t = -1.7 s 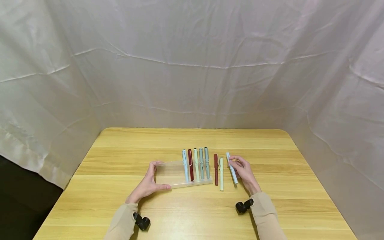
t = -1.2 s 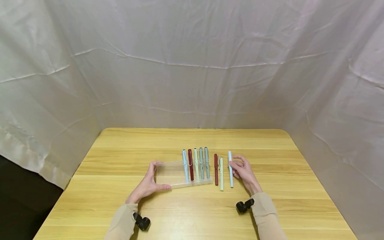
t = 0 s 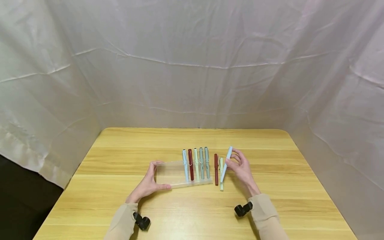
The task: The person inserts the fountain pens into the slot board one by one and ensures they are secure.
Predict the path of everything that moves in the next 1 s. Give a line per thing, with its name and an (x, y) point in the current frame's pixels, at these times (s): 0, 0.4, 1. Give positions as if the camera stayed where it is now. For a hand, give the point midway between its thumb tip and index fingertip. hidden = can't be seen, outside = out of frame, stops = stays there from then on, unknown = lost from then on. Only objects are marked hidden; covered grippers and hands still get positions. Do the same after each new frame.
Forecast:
light blue fountain pen: (226, 165) (219, 163) (205, 164)
right hand: (229, 154) (221, 154) (209, 155)

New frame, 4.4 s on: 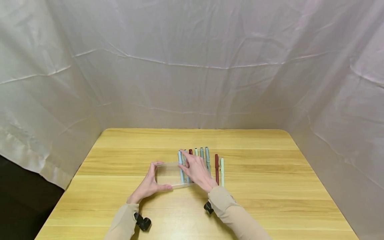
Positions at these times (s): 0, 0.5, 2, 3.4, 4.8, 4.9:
right hand: (180, 158) (180, 158) (204, 161) (224, 161) stops

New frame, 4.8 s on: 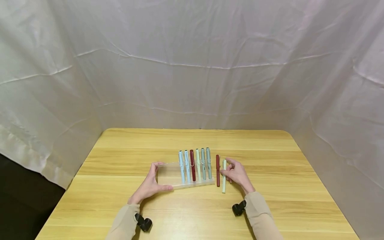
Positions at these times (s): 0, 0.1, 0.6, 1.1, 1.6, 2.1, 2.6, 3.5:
pale green fountain pen: (224, 176) (224, 176) (224, 177) (225, 176) (225, 175) (224, 172) (221, 167) (208, 164)
right hand: (224, 164) (224, 165) (225, 165) (226, 165) (226, 163) (226, 159) (224, 155) (211, 154)

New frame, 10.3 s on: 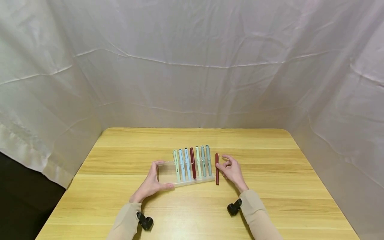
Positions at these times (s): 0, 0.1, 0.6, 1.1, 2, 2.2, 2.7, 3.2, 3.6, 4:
dark red fountain pen: (217, 169) (217, 169) (220, 172) (221, 172) (221, 168) (220, 166) (219, 164) (215, 162) (211, 161) (205, 160)
right hand: (220, 160) (220, 161) (220, 162) (221, 164) (222, 158) (222, 156) (221, 154) (217, 153) (214, 152) (207, 153)

